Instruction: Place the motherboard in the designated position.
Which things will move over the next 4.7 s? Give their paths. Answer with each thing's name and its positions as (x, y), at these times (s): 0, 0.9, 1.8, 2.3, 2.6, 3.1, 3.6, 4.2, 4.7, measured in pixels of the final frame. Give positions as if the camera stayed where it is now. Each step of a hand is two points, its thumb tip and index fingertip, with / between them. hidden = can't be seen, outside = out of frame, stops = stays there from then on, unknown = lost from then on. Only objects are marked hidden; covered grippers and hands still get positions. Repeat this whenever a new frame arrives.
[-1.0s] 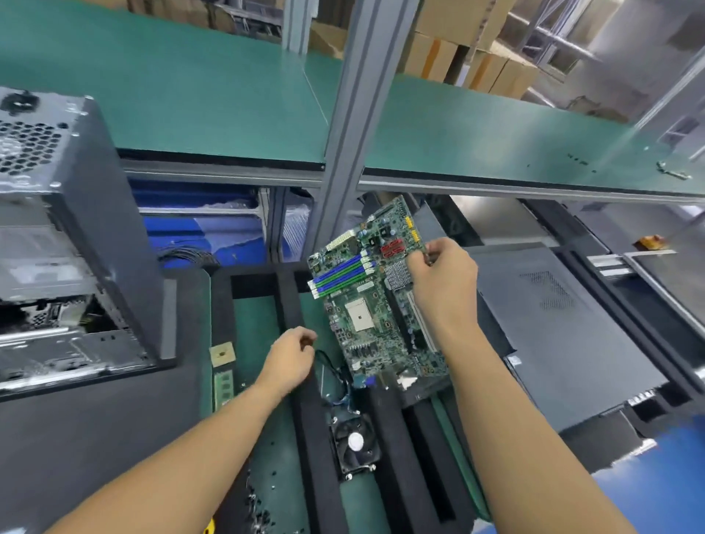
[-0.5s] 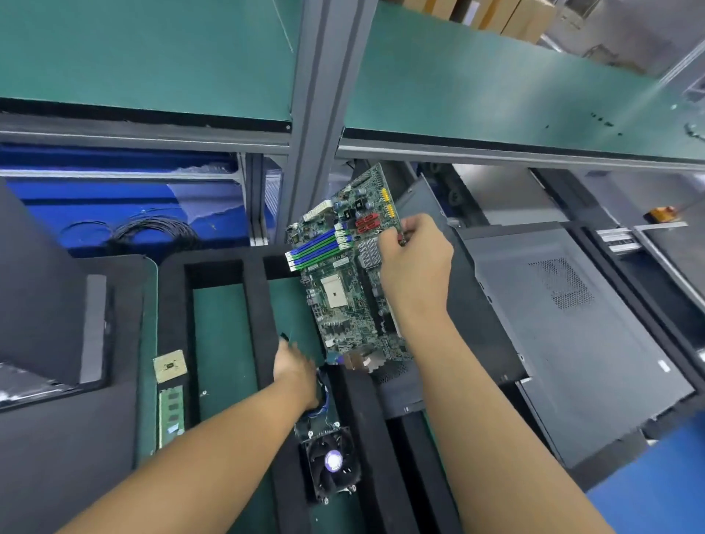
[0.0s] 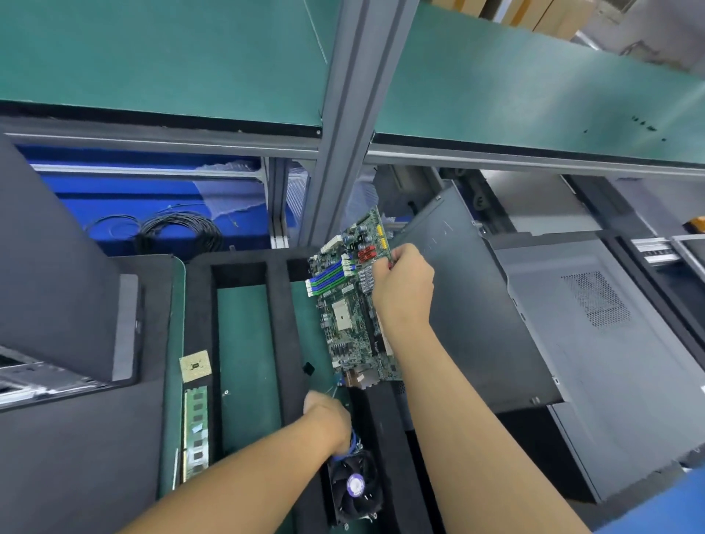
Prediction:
silver metal CPU backplate: hidden hidden outside outside outside outside outside (240, 510) (351, 414)
yellow-handled screwdriver: outside outside outside outside outside outside outside (306, 478) (399, 410)
left hand: (330, 435)/(324, 429) (322, 423)/(316, 419) (276, 371)/(290, 371) outside outside outside outside (238, 527)/(226, 441) (274, 442)/(276, 403)
right hand: (388, 259)/(389, 261) (377, 260)/(383, 265) (334, 301)/(342, 293) outside outside/(118, 532) outside outside (285, 481)/(290, 509) (388, 408)/(381, 428)

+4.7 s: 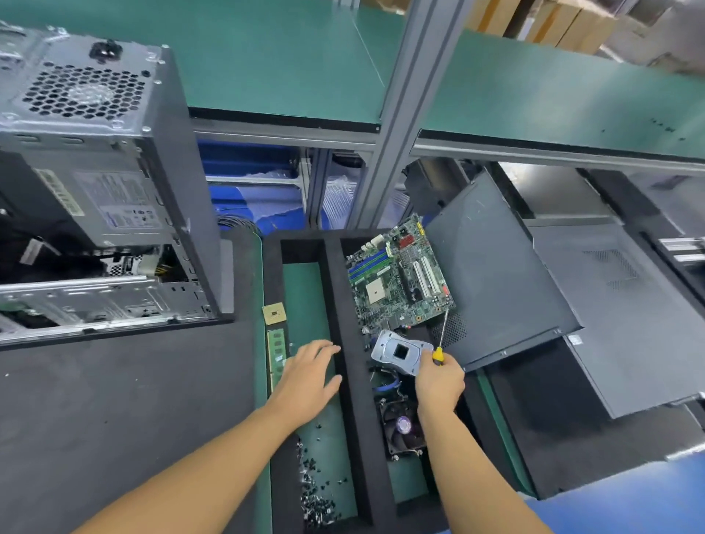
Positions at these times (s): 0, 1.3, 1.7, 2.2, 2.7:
silver metal CPU backplate: (400, 352) (388, 364) (388, 364) hidden hidden
yellow-handled screwdriver: (438, 353) (289, 377) outside outside outside
left hand: (339, 371)/(338, 343) (269, 388)/(278, 385) outside outside outside
right hand: (429, 353)/(425, 366) (291, 383)/(278, 388) (1, 530)/(4, 511) outside outside

